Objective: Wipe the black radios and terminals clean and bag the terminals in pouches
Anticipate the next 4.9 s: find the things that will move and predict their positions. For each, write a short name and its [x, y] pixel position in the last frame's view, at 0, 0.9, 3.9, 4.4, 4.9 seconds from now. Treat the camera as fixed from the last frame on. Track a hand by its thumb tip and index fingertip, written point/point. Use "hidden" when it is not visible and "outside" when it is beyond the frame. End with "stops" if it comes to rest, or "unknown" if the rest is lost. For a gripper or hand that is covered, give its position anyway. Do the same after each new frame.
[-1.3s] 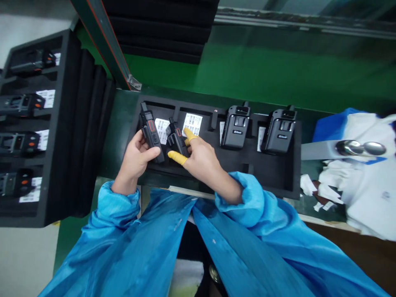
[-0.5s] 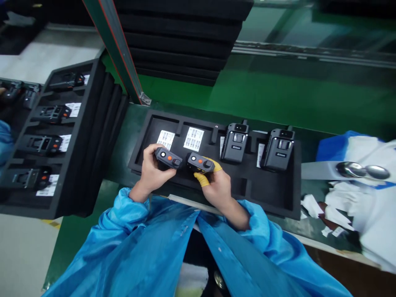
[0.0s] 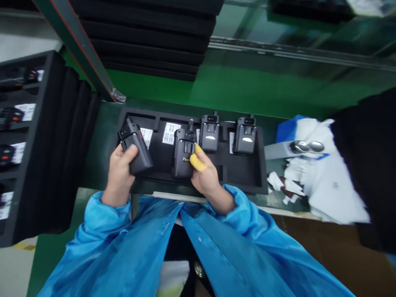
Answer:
black radio with belt clip: [136, 146] [159, 149] hidden hidden hidden
black radio with belt clip: [184, 153] [194, 153] [175, 125] stops
small white wipe: hidden hidden [289, 184] [297, 183] [307, 142]
left hand: [140, 145]/[134, 142] [167, 164]/[151, 127] unknown
right hand: [188, 155]/[184, 146] [197, 152]/[185, 154] [292, 185]/[280, 180] [302, 190]/[295, 183] [322, 151]/[304, 147]

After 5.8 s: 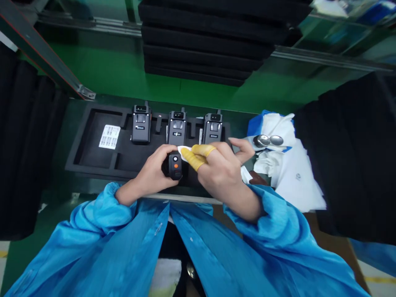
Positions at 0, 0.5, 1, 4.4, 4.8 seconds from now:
black radio with belt clip: [175, 165] [174, 168] [173, 165] [97, 96] [107, 103]
small white wipe: [184, 152] [176, 160] [174, 156] [261, 180] [299, 153]
left hand: [174, 173]/[179, 151] [175, 175]/[183, 153] [175, 173]/[181, 151] [136, 105]/[117, 99] [136, 102]/[107, 87]
right hand: [192, 159]/[179, 159] [189, 161]/[173, 169] [190, 158]/[170, 158] [261, 186]/[259, 184] [300, 161]/[296, 153]

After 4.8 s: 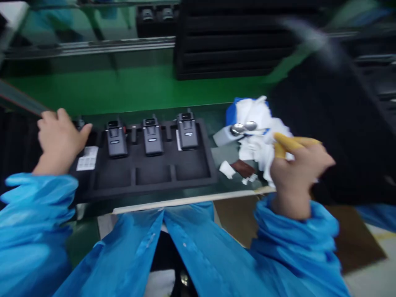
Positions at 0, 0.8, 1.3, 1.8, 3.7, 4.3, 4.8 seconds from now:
black radio with belt clip: [79, 126] [74, 137] stops
black radio with belt clip: [116, 139] [112, 145] [131, 169] [127, 172] [105, 132] [114, 136] [114, 136]
black radio with belt clip: [153, 136] [153, 136] [153, 136] [153, 136] [153, 136] [153, 135] [155, 158]
small white wipe: [272, 136] [224, 120] [124, 163] [118, 164] [260, 118] [230, 121] [168, 147]
left hand: [104, 121]/[74, 112] [123, 159]/[111, 129] [132, 174]/[129, 156] [130, 176]/[125, 159] [123, 125]/[102, 110] [167, 137]/[149, 115] [155, 169]/[158, 145]
right hand: [274, 144]/[270, 137] [235, 131]/[223, 126] [142, 163]/[126, 167] [134, 164]/[120, 172] [264, 125]/[254, 117] [239, 136]/[230, 129] [181, 147]/[163, 144]

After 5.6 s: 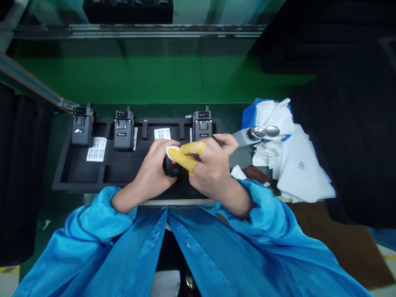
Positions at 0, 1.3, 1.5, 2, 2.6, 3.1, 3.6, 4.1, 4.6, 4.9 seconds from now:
black radio with belt clip: [172, 162] [168, 145] [163, 130] stops
black radio with belt clip: [202, 125] [202, 125] [202, 125] [201, 137] [202, 160] [201, 158] [201, 164] [200, 163] [201, 160] [202, 163]
small white wipe: [171, 152] [230, 153] [238, 153] [256, 154] [212, 148] [219, 149] [208, 156] [204, 153] [221, 154] [206, 154]
left hand: [168, 169]/[180, 148] [175, 156]/[172, 124] [170, 131]/[155, 100] [214, 130]/[207, 104] [196, 168]/[213, 145] [195, 168]/[212, 145] [197, 169]/[213, 150] [197, 168]/[213, 150] [195, 169]/[210, 148] [199, 169]/[214, 150]
right hand: [188, 155]/[163, 154] [240, 158]/[229, 151] [247, 161]/[236, 151] [262, 161]/[256, 151] [230, 154]/[208, 146] [237, 157]/[217, 154] [229, 163]/[204, 165] [224, 159]/[205, 159] [241, 165]/[225, 171] [222, 162]/[203, 162]

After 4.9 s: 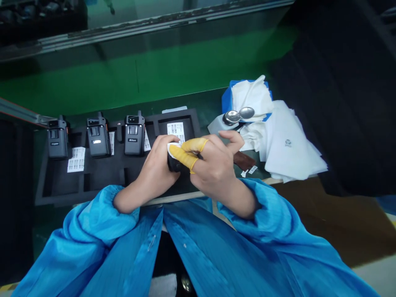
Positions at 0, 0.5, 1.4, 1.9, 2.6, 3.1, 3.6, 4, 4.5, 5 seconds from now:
black radio with belt clip: [174, 158] [176, 156] [174, 132] stops
small white wipe: [173, 148] [194, 145] [232, 115] [219, 114] [181, 115] [179, 118] [182, 119] [172, 115] [185, 119] [171, 138]
left hand: [174, 164]/[181, 143] [170, 166]/[181, 143] [179, 128]/[174, 96] [178, 165]/[173, 142] [176, 168]/[176, 153] [175, 169]/[177, 153] [174, 169]/[178, 148] [174, 168]/[177, 144] [175, 169]/[179, 146] [175, 171]/[180, 157]
right hand: [188, 154]/[172, 157] [212, 149]/[190, 148] [251, 121]/[236, 119] [230, 123]/[218, 119] [186, 119]/[183, 127] [186, 120]/[185, 130] [190, 120]/[188, 130] [181, 118]/[180, 128] [194, 125]/[190, 134] [178, 142]/[179, 152]

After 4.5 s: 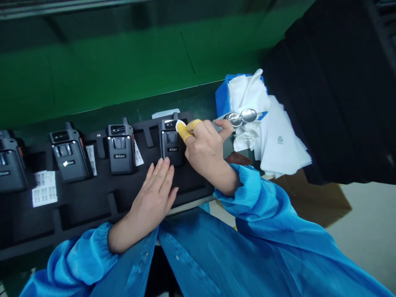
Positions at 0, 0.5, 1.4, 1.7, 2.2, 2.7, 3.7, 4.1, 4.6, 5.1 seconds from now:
small white wipe: [179, 125] [166, 149] [194, 144] [186, 131] [116, 126] [116, 129] [125, 132] [127, 124] [140, 123] [139, 126]
left hand: [174, 185]/[178, 162] [175, 189]/[178, 171] [176, 190]/[176, 174] [136, 192]/[132, 174] stops
right hand: [191, 132]/[185, 141] [174, 155]/[176, 164] [205, 152]/[198, 156] [201, 141]/[190, 140] [120, 129]/[124, 132] [123, 133]/[130, 139] [127, 132]/[138, 142] [131, 124]/[135, 132] [148, 124]/[147, 133] [146, 125]/[149, 136]

